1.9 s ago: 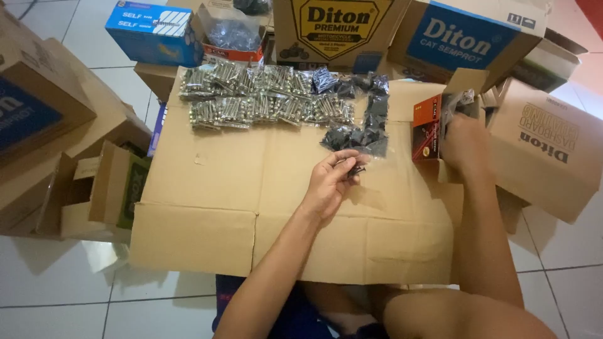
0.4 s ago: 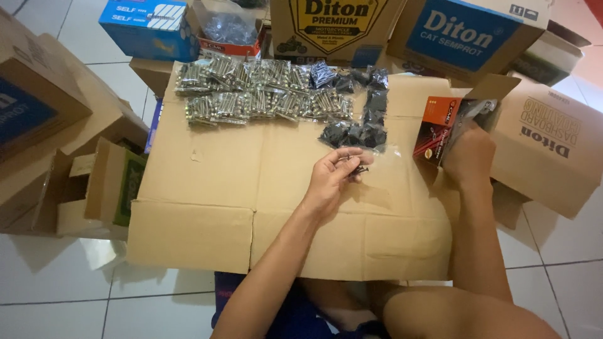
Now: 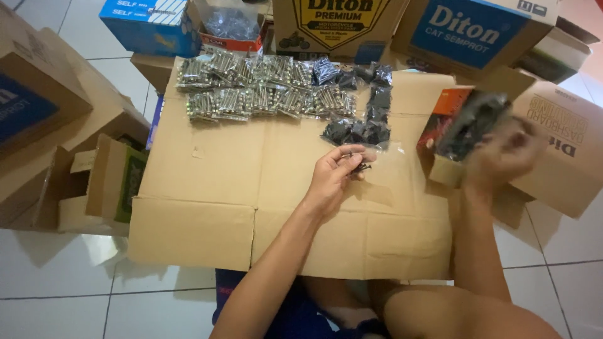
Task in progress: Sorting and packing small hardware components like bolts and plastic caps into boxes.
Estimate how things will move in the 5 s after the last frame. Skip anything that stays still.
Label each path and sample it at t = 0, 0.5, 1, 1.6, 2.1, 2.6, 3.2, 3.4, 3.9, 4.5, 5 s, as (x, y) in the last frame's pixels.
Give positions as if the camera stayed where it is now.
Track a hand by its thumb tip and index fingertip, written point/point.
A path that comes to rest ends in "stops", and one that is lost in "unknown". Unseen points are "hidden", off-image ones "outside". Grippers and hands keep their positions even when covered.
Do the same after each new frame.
small clear bag of black screws: (361, 165) (361, 165) (364, 158) (362, 160) (355, 151) (358, 153) (360, 154) (362, 153) (370, 166) (374, 164) (369, 162)
red box of black screws: (459, 127) (452, 117) stops
black screw: hidden hidden (387, 141) (375, 153) hidden hidden hidden hidden hidden hidden hidden
left hand: (356, 158)/(362, 151) (358, 158)/(361, 149) (357, 154)/(357, 145) (355, 152)/(358, 145) (344, 152)/(348, 140) (346, 152)/(350, 141) (348, 151)/(353, 142) (351, 152)/(356, 141) (366, 160)/(366, 148) (365, 166)/(369, 155) (367, 165)/(370, 149)
right hand: (515, 122)/(516, 118) (394, 133)/(395, 131) (393, 142)/(394, 136) (384, 156)/(381, 149) (465, 110)/(461, 100) (451, 122)/(459, 119) (462, 128)/(465, 121) (476, 122)/(475, 106) (407, 162)/(402, 156) (398, 155)/(389, 151) (392, 167)/(381, 154)

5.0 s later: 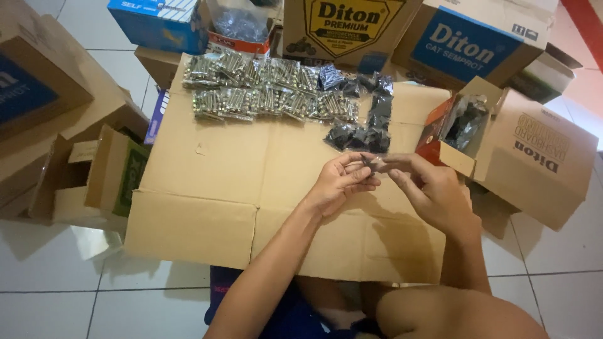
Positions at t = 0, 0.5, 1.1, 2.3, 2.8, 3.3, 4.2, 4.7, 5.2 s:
small clear bag of black screws: (370, 167) (370, 166) (369, 166) (348, 149) (362, 157) (366, 163) (372, 173) (372, 184) (347, 187)
black screw: hidden hidden hidden hidden hidden (407, 162) (397, 172) (394, 175) hidden
left hand: (368, 170)/(371, 155) (373, 174)/(374, 156) (368, 166)/(372, 152) (339, 149)/(342, 138) (357, 160)/(361, 146) (364, 163)/(363, 148) (371, 170)/(374, 154) (369, 172)/(371, 154) (349, 184)/(352, 164)
right hand: (394, 172)/(383, 160) (384, 176)/(378, 165) (394, 173)/(397, 154) (456, 135)/(463, 134) (472, 122)/(476, 116) (412, 160)/(418, 153) (399, 168)/(399, 165) (397, 176)/(393, 173) (382, 186)/(378, 171)

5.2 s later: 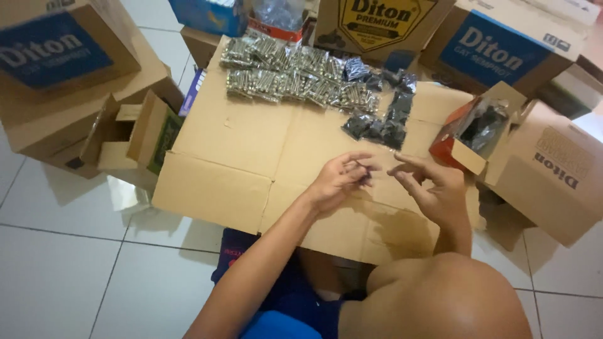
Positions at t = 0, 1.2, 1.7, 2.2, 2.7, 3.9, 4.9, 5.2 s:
small clear bag of black screws: (364, 173) (344, 174) (345, 175) (342, 168) (348, 163) (346, 164) (360, 169) (357, 167)
red box of black screws: (475, 130) (475, 130) (475, 130) (485, 113) (445, 133) (435, 148) (438, 183) (438, 183)
left hand: (367, 170)/(371, 153) (338, 170)/(345, 161) (339, 172)/(348, 161) (335, 170)/(345, 157) (341, 163)/(348, 152) (340, 164)/(344, 146) (352, 167)/(357, 149) (351, 167)/(356, 149)
right hand: (398, 172)/(395, 158) (397, 176)/(396, 170) (408, 186)/(405, 179) (470, 151)/(479, 131) (458, 155)/(466, 153) (444, 148)/(450, 138) (451, 119)/(457, 112) (386, 149)/(388, 144)

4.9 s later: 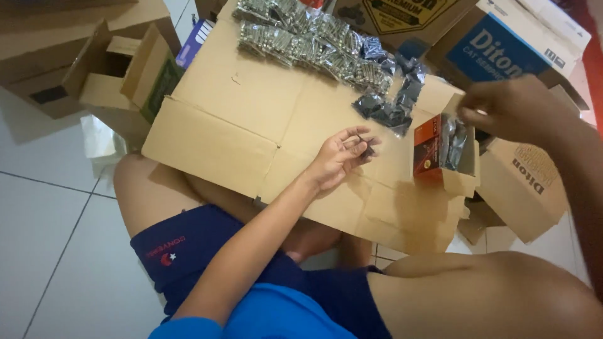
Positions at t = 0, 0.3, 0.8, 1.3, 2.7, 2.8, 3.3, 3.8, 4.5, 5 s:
small clear bag of black screws: (367, 150) (365, 148) (368, 150) (373, 148) (372, 152) (372, 152) (374, 150) (376, 149) (382, 149) (372, 152)
right hand: (464, 113)/(470, 108) (402, 131)/(402, 128) (413, 132)/(403, 132) (402, 138)/(401, 136) (449, 153)/(448, 150) (448, 151)/(449, 152) (465, 145)/(459, 140) (422, 119)/(421, 112) (414, 140)/(408, 136) (470, 150)/(465, 150)

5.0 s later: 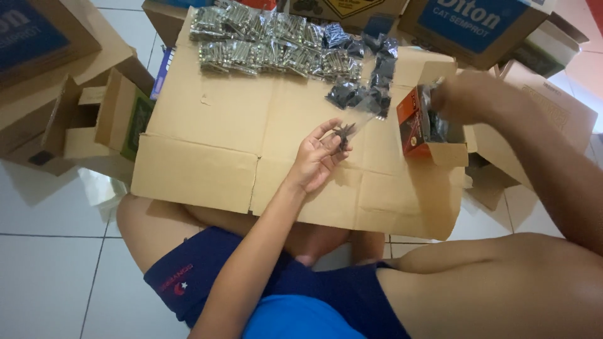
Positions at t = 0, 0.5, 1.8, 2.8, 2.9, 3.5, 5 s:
small clear bag of black screws: (344, 137) (342, 135) (342, 133) (340, 134) (341, 133) (343, 136) (327, 125)
left hand: (338, 139)/(337, 120) (340, 141)/(340, 122) (338, 140)/(344, 123) (340, 137)/(344, 125) (340, 136)/(341, 121) (346, 140)/(348, 123) (318, 130)/(325, 117)
right hand: (443, 113)/(440, 114) (433, 129)/(429, 122) (394, 112)/(382, 112) (372, 119)/(353, 118) (369, 126)/(351, 121) (366, 134)/(344, 125) (439, 130)/(436, 128)

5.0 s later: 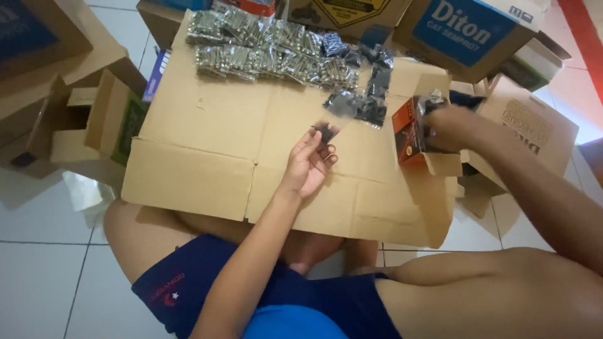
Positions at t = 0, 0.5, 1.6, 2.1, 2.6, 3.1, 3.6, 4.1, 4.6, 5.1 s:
small clear bag of black screws: (326, 132) (331, 135) (342, 140) (342, 142) (344, 147) (348, 151) (349, 150) (349, 151) (350, 151) (342, 144)
black screw: hidden hidden hidden (390, 113) (370, 119) (357, 143) hidden hidden hidden hidden
left hand: (317, 136)/(324, 123) (321, 136)/(326, 123) (332, 145)/(337, 128) (334, 145)/(340, 129) (338, 146)/(342, 132) (345, 153)/(350, 139) (348, 152)/(352, 139) (346, 151)/(353, 138) (350, 154)/(356, 144) (339, 146)/(344, 133)
right hand: (434, 139)/(431, 137) (429, 144)/(434, 140) (430, 127)/(432, 128) (408, 114)/(399, 108) (385, 118)/(376, 104) (369, 140)/(359, 129) (372, 142)/(364, 138) (365, 142)/(364, 139) (362, 143)/(359, 139) (381, 121)/(371, 112)

